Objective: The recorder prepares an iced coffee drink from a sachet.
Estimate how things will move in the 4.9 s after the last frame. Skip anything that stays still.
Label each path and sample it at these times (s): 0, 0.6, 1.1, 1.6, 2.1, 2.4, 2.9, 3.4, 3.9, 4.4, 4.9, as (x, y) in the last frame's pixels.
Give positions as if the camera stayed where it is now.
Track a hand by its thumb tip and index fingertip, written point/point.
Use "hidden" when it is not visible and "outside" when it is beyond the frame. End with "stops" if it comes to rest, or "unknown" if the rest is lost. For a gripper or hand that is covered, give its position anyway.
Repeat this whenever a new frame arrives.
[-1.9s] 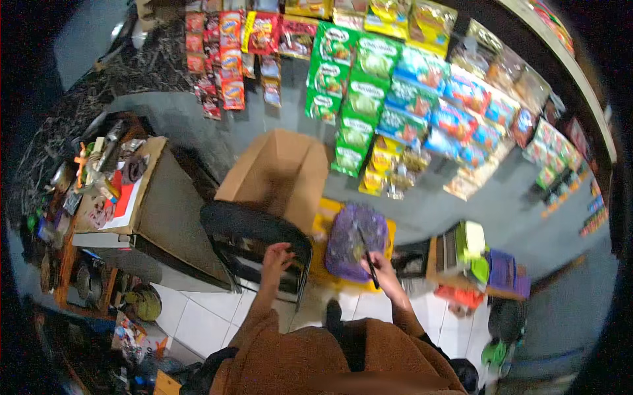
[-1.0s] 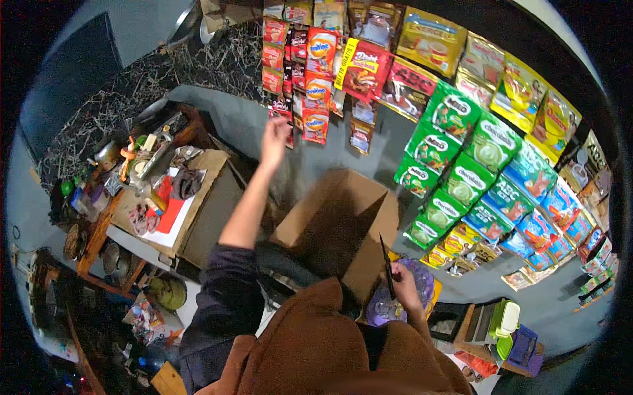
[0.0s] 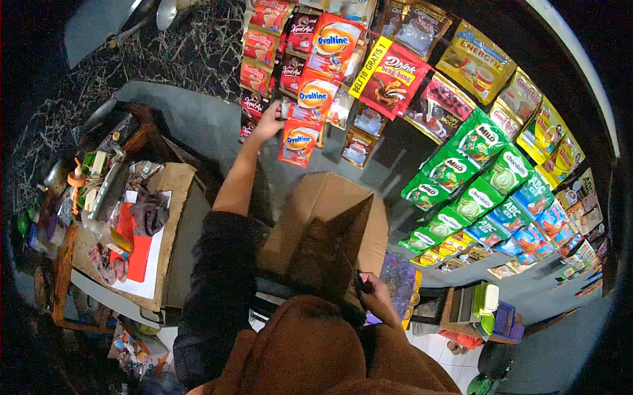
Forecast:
black scissors: (357, 282) (349, 284) (264, 135) (292, 110) (311, 91) (324, 146) (325, 122) (319, 124) (318, 116) (313, 117) (299, 114)
white and gold Good Day coffee sachet: hidden (278, 118) (253, 125) (257, 124) (255, 131) (268, 134) (266, 133) (270, 134) (276, 139) (286, 142) (291, 154)
strip of white and gold Good Day sachets: hidden hidden (268, 67) (269, 68) (286, 64) (292, 65) (292, 63) (293, 67) (298, 70) (306, 68) (282, 114)
left hand: (287, 122)/(288, 103) (283, 99)/(287, 93) (259, 101)/(259, 90) (265, 105)/(266, 99) (260, 106)/(266, 105) (271, 113)/(275, 112) (270, 111)/(276, 110) (271, 111)/(279, 109) (280, 115)/(287, 112) (293, 122)/(297, 119) (304, 135)/(307, 129)
right hand: (353, 289)/(356, 281) (342, 291)/(347, 280) (262, 163)/(276, 138) (288, 124)/(312, 114) (304, 108)/(331, 100) (312, 150)/(345, 156) (309, 127)/(343, 142) (298, 128)/(337, 137) (305, 126)/(339, 123) (293, 123)/(325, 114) (289, 130)/(326, 111)

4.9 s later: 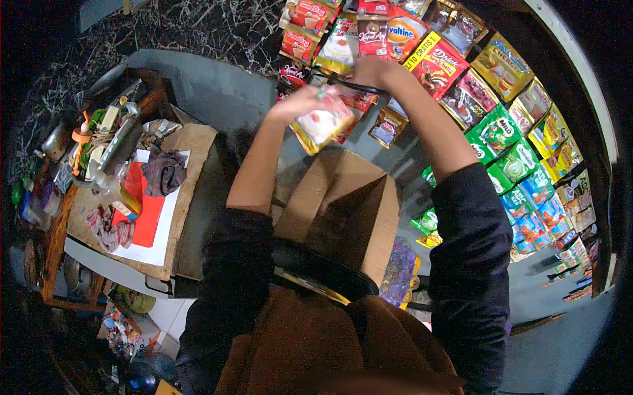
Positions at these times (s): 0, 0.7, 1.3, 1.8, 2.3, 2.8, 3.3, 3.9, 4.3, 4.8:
black scissors: (341, 82) (356, 259) (283, 324) (171, 335) (117, 332) hidden hidden hidden hidden hidden
white and gold Good Day coffee sachet: (322, 121) (249, 287) (212, 364) (141, 374) outside outside outside outside outside (73, 363)
left hand: (339, 103)/(339, 100) (248, 281)/(248, 284) (208, 365)/(208, 365) (140, 375)/(142, 375) outside unknown
right hand: (332, 95)/(361, 85) (351, 270)/(367, 273) (282, 334)/(277, 324) (173, 338)/(173, 336) (124, 332)/(118, 329) unknown

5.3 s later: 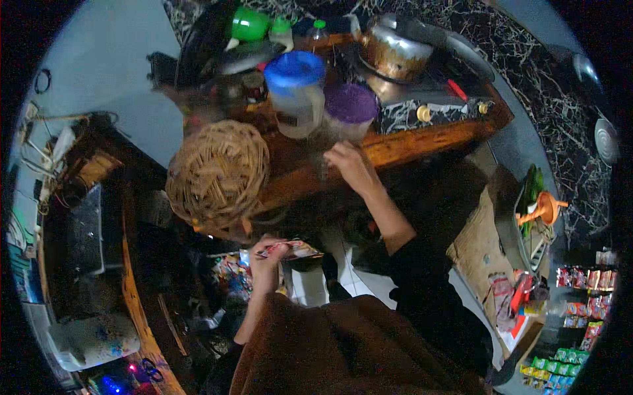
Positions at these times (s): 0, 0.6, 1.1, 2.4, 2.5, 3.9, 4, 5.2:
white and gold Good Day coffee sachet: (293, 250) (314, 155) (316, 152) (308, 136) (306, 137) (312, 130) (325, 118) (354, 203)
clear glass mug: (324, 158) (313, 152) stops
left hand: (281, 247)/(281, 245) (314, 149)/(308, 147) (306, 140)/(299, 140) (326, 165)/(321, 170) (324, 166)/(320, 170) (306, 161)/(304, 166) (306, 160)/(304, 164) (351, 223)/(343, 213)
right hand: (331, 162)/(326, 157) (328, 161)/(339, 144) (330, 144)/(332, 141) (313, 144)/(314, 127) (312, 144)/(314, 128) (313, 131)/(324, 120) (327, 123)/(339, 118) (353, 217)/(364, 208)

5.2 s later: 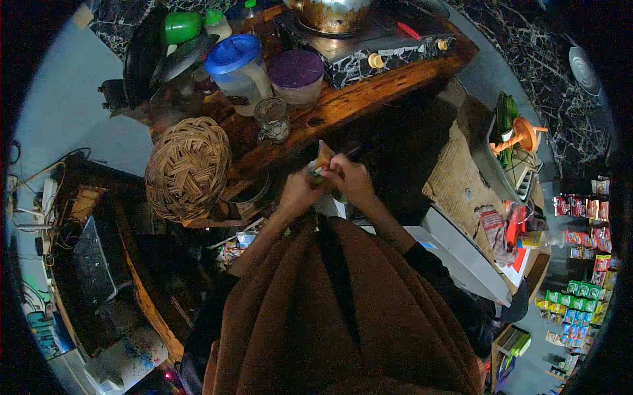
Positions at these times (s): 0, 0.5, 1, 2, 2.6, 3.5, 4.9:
white and gold Good Day coffee sachet: (322, 161) (319, 174) (262, 209) hidden hidden hidden hidden
torn red and green sachet corner: hidden hidden (349, 184) (305, 122) (319, 118) stops
left hand: (324, 181)/(315, 173) (315, 187)/(312, 177) (267, 216)/(265, 214) (259, 261)/(249, 259) (214, 326)/(204, 331) (182, 355)/(177, 365) (312, 112)/(312, 102)
right hand: (323, 175)/(332, 163) (315, 185)/(320, 183) (350, 193)/(353, 196) (342, 111)/(346, 104) (256, 201)/(255, 192) (81, 286)/(78, 294) (402, 165)/(387, 169)

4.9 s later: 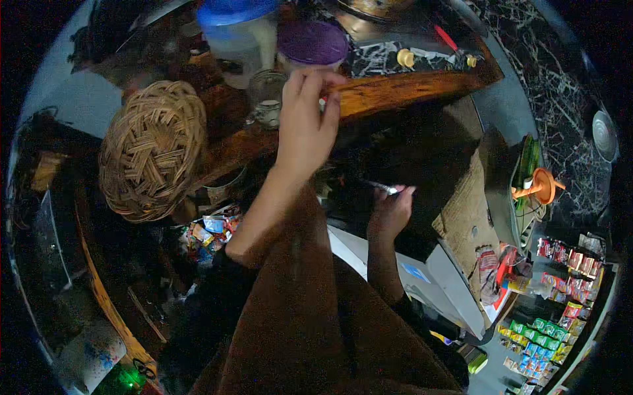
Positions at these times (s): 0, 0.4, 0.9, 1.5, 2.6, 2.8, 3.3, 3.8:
clear glass mug: (267, 97) (265, 96) (262, 100) (277, 86) stops
metal spoon: (381, 187) (342, 31) (334, 16) hidden (326, 61) (319, 58) (328, 56) (317, 55)
round purple lid: (312, 42) (312, 42) (311, 31) (345, 12) (288, 121) (286, 124) (294, 133) (294, 132)
left hand: (333, 103)/(336, 90) (279, 118)/(243, 103) (276, 119)/(240, 103) (292, 130)/(251, 113) (271, 133)/(264, 132) (273, 133)/(268, 133) (279, 140)/(274, 139) (281, 137)/(276, 140)
right hand: (415, 188)/(397, 188) (355, 52)/(343, 41) (348, 37)/(344, 32) (382, 16)/(382, 12) (335, 44)/(336, 52) (346, 42)/(344, 49) (341, 41)/(349, 46) (325, 42)/(328, 44)

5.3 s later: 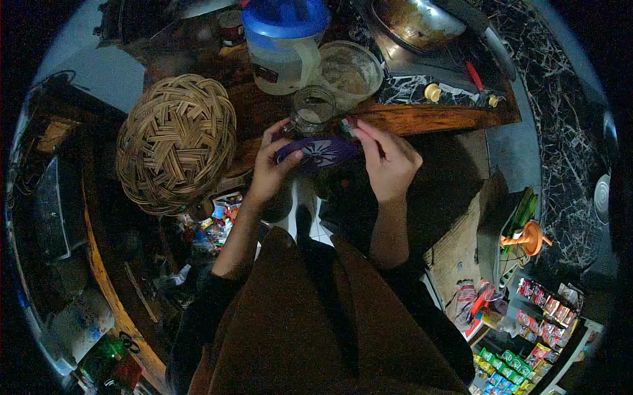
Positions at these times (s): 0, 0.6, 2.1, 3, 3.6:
clear glass mug: (313, 110) (313, 110) (313, 110) (311, 113) (267, 237)
metal spoon: (334, 117) (350, 73) hidden (325, 115) (299, 230)
round purple lid: (316, 152) (317, 147) (320, 138) (342, 59) (362, 65)
left hand: (302, 155)/(300, 148) (301, 152)/(299, 147) (300, 138)/(299, 131) (292, 135)/(288, 152) (268, 252)/(259, 261)
right hand: (361, 135)/(365, 126) (368, 69)/(373, 72) (345, 130)/(358, 125) (324, 68)/(345, 38) (359, 51)/(372, 31)

